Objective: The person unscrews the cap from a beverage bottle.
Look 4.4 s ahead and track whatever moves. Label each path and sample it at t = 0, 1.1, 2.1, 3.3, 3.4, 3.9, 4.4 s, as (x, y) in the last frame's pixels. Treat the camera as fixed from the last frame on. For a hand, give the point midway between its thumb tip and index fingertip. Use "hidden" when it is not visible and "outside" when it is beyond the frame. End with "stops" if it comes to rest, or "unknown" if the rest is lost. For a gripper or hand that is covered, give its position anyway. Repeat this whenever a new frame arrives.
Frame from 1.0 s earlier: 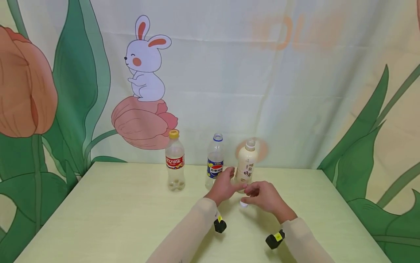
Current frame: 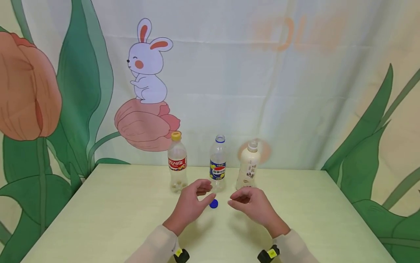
clear Coca-Cola bottle with red label: (178, 164) (178, 164) (177, 164) (179, 164) (179, 164) (188, 173) (201, 182)
yellow bottle cap: (176, 135) (176, 135) (176, 135) (178, 135) (178, 135) (185, 141) (201, 149)
left hand: (209, 181) (173, 163) (177, 156) (179, 158) (180, 158) (188, 165) (201, 173)
right hand: (222, 193) (193, 159) (177, 135) (173, 135) (173, 135) (179, 141) (193, 148)

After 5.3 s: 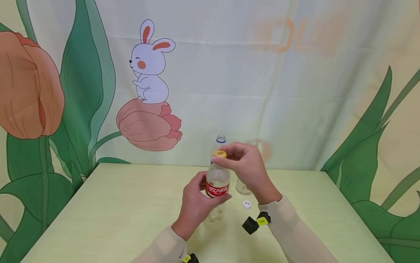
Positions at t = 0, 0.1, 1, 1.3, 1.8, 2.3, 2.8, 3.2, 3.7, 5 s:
yellow bottle cap: (220, 154) (222, 154) (226, 153) (225, 153) (227, 152) (225, 150) (225, 150) (226, 151) (225, 150) (226, 146)

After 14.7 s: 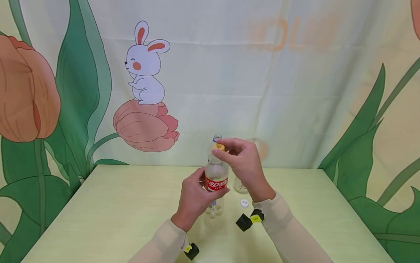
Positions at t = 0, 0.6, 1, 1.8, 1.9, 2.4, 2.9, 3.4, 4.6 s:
clear Coca-Cola bottle with red label: (216, 183) (216, 183) (217, 183) (216, 183) (215, 183) (213, 184) (204, 181) (188, 173) (187, 172)
yellow bottle cap: (219, 148) (219, 148) (219, 148) (218, 148) (219, 148) (216, 148) (213, 145) (202, 143) (192, 141)
left hand: (216, 173) (215, 173) (216, 174) (215, 173) (215, 173) (213, 174) (204, 172) (190, 165) (188, 165)
right hand: (209, 145) (210, 143) (211, 147) (209, 143) (209, 144) (208, 146) (205, 144) (196, 141) (187, 140)

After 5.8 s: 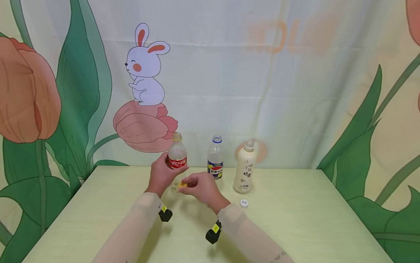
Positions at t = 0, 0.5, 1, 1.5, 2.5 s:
yellow bottle cap: (182, 186) (180, 199) (180, 204) stops
right hand: (179, 180) (177, 193) (177, 197) stops

